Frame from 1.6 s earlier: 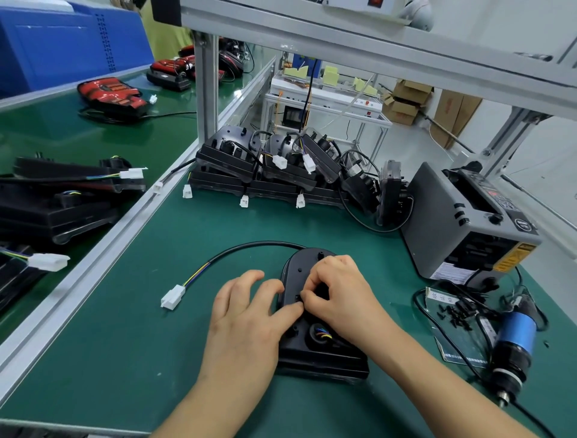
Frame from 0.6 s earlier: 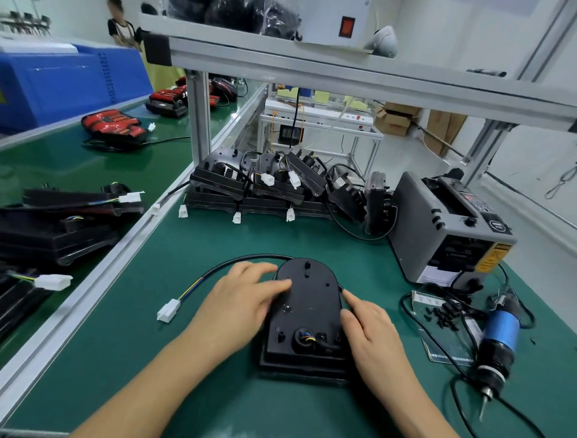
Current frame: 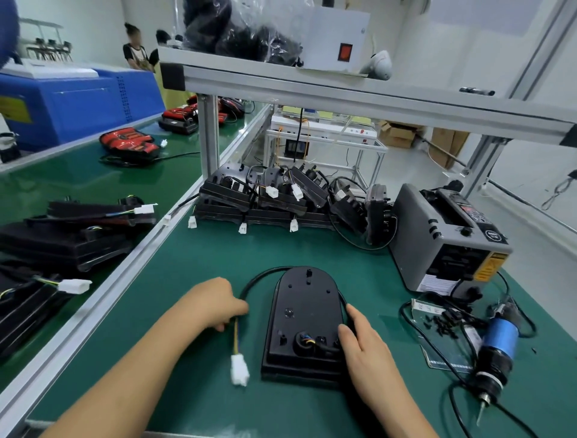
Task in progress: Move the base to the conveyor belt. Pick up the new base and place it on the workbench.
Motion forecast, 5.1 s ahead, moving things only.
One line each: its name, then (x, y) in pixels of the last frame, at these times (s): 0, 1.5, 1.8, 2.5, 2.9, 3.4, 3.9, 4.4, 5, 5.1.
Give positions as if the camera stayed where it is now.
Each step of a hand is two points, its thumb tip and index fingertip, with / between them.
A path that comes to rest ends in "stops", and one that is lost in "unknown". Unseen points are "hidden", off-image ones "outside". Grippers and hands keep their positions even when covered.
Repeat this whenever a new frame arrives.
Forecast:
black plastic base with cable: (305, 325) (248, 246) hidden hidden hidden hidden hidden (135, 187) stops
left hand: (241, 307)/(228, 316) (229, 269)/(230, 247) unknown
right hand: (340, 323)/(344, 298) (324, 289)/(315, 274) unknown

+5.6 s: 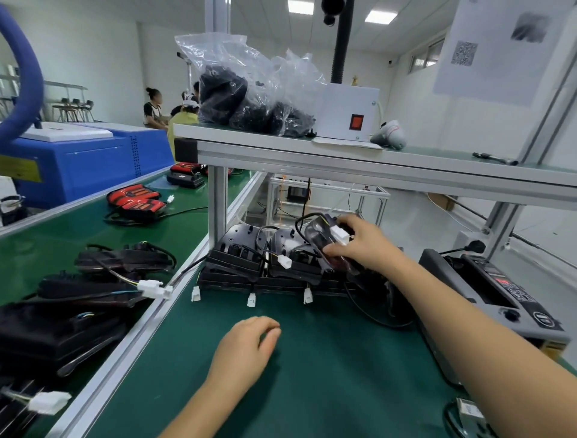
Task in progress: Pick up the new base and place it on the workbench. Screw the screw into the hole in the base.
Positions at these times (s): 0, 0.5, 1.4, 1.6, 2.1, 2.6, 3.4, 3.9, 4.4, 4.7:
black plastic base with cable: (330, 243) (323, 377) (328, 431) (328, 433) outside stops
small black cable clamp: hidden hidden hidden hidden hidden hidden (506, 408) (455, 411) (381, 432) (366, 432)
left hand: (278, 328)/(282, 327) (296, 365)/(291, 383) outside/(327, 417) outside/(332, 430) outside/(329, 437) outside outside/(325, 434) outside outside (361, 431)/outside
right hand: (323, 248)/(331, 225) outside/(325, 397) outside/(355, 429) outside/(355, 436) outside/(367, 437) (514, 411)/(502, 404) (511, 405)/(502, 403) (459, 413)/(451, 414) (385, 433)/outside outside/(360, 429)

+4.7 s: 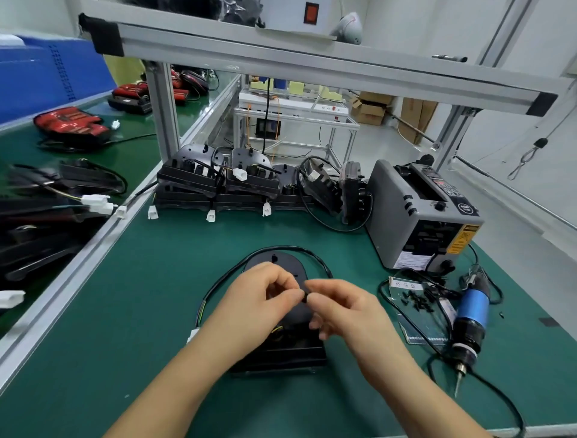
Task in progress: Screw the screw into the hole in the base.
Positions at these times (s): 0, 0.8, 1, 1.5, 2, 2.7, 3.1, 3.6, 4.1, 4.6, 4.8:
small black cable clamp: (304, 293) (296, 329) (291, 328) (288, 329) (294, 324) (294, 329) (293, 329) hidden hidden hidden hidden
small black screw: hidden hidden hidden hidden hidden hidden (405, 300) (295, 321) (292, 319) (292, 321) (293, 327)
left hand: (300, 292)/(298, 298) (291, 329)/(290, 326) (288, 330)/(286, 329) (287, 332)/(286, 333) (293, 314)/(295, 329) (292, 314)/(288, 330) (292, 314)/(288, 330) (289, 311)/(291, 328) (287, 309)/(287, 323) (286, 302)/(287, 316) (288, 324)/(289, 327)
right hand: (302, 300)/(301, 292) (301, 337)/(309, 344) (293, 336)/(302, 343) (287, 330)/(297, 321) (296, 328)/(307, 325) (414, 288)/(409, 288) (405, 294)/(406, 295) (296, 320)/(301, 326) (287, 319)/(298, 321) (288, 325)/(292, 324) (289, 327)/(298, 325)

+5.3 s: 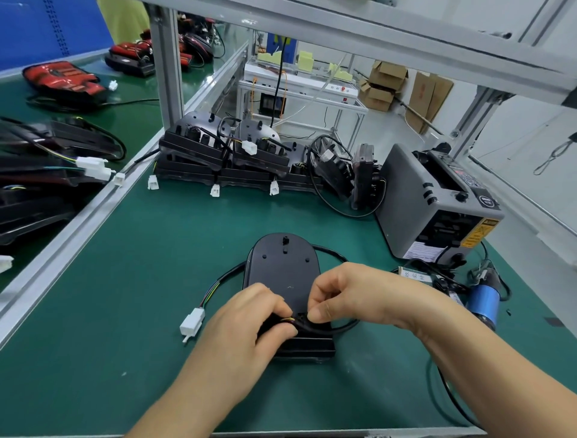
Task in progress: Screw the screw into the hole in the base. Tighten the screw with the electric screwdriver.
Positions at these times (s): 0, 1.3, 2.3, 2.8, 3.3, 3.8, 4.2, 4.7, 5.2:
blue electric screwdriver: (482, 310) (482, 310) (482, 310) (480, 315) (478, 314) (491, 305) (536, 285) (469, 222) (410, 194)
left hand: (295, 327)/(290, 321) (279, 328)/(292, 328) (285, 326)/(293, 326) (284, 325)/(295, 327) stops
right hand: (303, 316)/(312, 316) (295, 313)/(305, 307) (413, 255)/(419, 263) (458, 282)/(476, 289) (465, 284)/(476, 297) (492, 279)/(491, 292) (557, 240)/(539, 249) (510, 178)/(479, 177) (436, 143)/(410, 142)

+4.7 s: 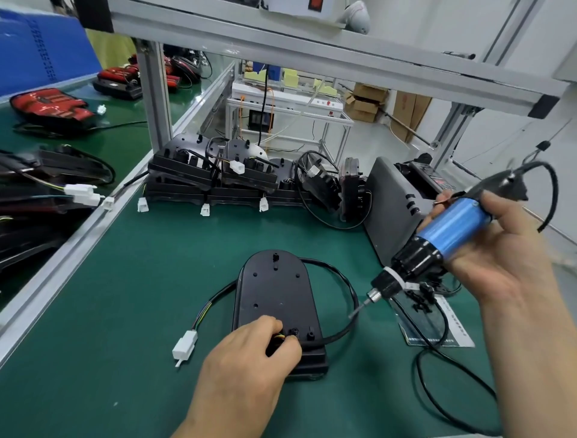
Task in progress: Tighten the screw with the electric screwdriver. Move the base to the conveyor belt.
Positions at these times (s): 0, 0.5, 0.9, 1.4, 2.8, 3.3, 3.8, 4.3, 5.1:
blue electric screwdriver: (444, 235) (381, 213) (349, 214) (335, 218) (302, 222) (306, 220) (384, 215) (514, 283) (476, 319)
right hand: (479, 191)/(454, 189) (409, 162)/(386, 161) (368, 162)/(352, 162) (359, 161)/(341, 164) (296, 167)/(292, 172) (294, 167)/(296, 176) (390, 152)/(367, 160) (520, 232)/(505, 250) (471, 278)/(485, 310)

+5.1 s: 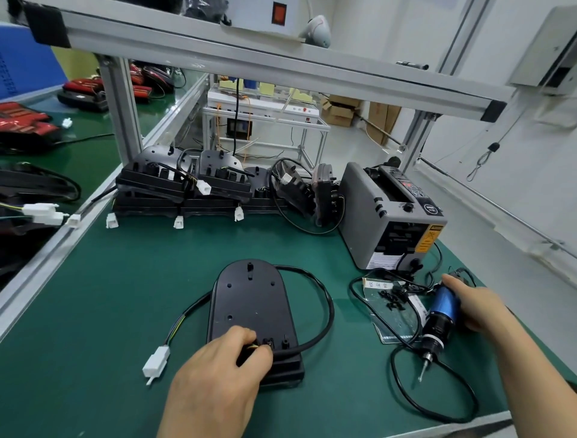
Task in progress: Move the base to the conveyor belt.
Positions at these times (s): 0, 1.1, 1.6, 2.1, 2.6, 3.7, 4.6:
blue electric screwdriver: (442, 314) (434, 324) stops
small piece of tape: hidden hidden hidden (404, 235) (402, 241) (233, 306) (231, 305)
left hand: (247, 358)/(262, 357) (266, 357)/(272, 350) (265, 357)/(270, 352) (261, 355)/(269, 350) (261, 357)/(269, 352) (230, 311)/(228, 317) (208, 319)/(219, 288)
right hand: (440, 275)/(454, 304) (404, 244)/(404, 246) (403, 236)/(400, 243) (403, 235)/(406, 241) (403, 242)/(405, 246) (236, 295)/(246, 304) (229, 306)/(235, 310)

